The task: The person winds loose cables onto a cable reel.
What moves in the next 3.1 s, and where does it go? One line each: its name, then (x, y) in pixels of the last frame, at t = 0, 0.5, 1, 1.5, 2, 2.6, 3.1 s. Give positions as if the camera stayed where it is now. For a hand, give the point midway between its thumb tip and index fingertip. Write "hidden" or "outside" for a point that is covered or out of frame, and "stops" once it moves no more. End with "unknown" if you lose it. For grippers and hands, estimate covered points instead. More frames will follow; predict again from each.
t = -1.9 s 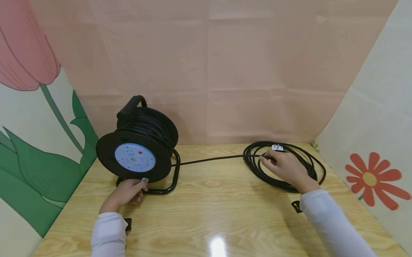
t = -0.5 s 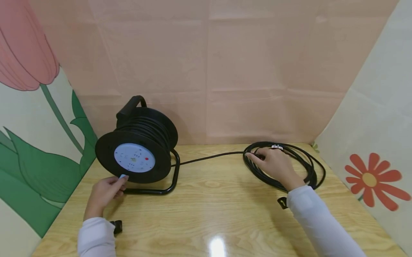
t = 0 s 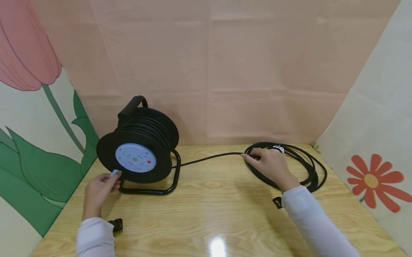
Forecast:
black power cable with white plug: (264, 159) (260, 160) (258, 159) stops
left hand: (130, 175) (122, 169) (118, 164) (112, 159) (111, 152) (111, 150) (115, 144)
right hand: (257, 159) (253, 163) (245, 160) (241, 162) (238, 161) (241, 159) (239, 157)

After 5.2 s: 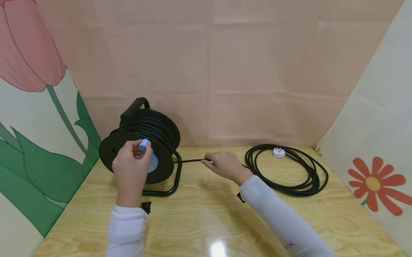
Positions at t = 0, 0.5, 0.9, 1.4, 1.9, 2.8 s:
black power cable with white plug: (252, 164) (251, 165) (251, 165) (252, 166) (255, 170) (266, 169)
left hand: (156, 143) (162, 147) (167, 150) (168, 152) (169, 154) (174, 159)
right hand: (215, 163) (211, 166) (213, 170) (234, 178) (264, 180) (308, 175)

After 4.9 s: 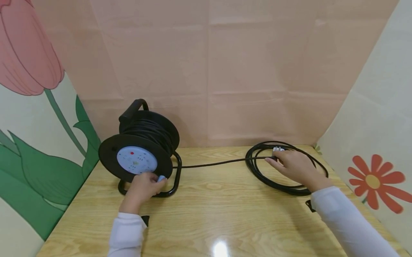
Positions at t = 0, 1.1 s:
left hand: (173, 184) (165, 189)
right hand: (281, 163) (273, 152)

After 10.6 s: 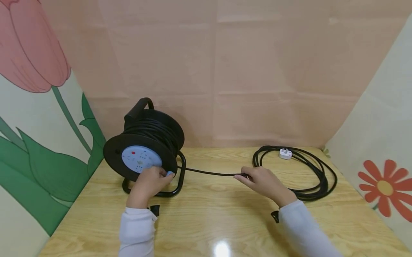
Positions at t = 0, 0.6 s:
right hand: (252, 180) (299, 179)

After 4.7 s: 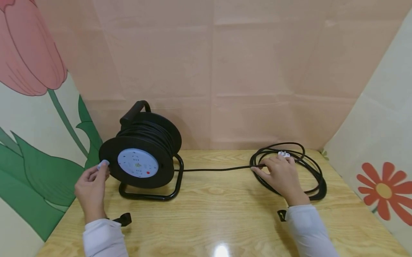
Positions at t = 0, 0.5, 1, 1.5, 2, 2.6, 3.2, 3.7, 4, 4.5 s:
black power cable with white plug: (267, 167) (265, 167) (264, 167) (262, 167) (262, 167) (261, 166) (260, 164) (258, 164) (255, 164) (254, 164)
left hand: (116, 163) (112, 158) (113, 153) (118, 148) (126, 145) (139, 144) (150, 145) (163, 149) (169, 152) (175, 158)
right hand: (267, 169) (261, 170) (258, 172) (254, 172) (249, 175) (247, 174) (241, 169) (231, 167) (225, 167) (218, 166)

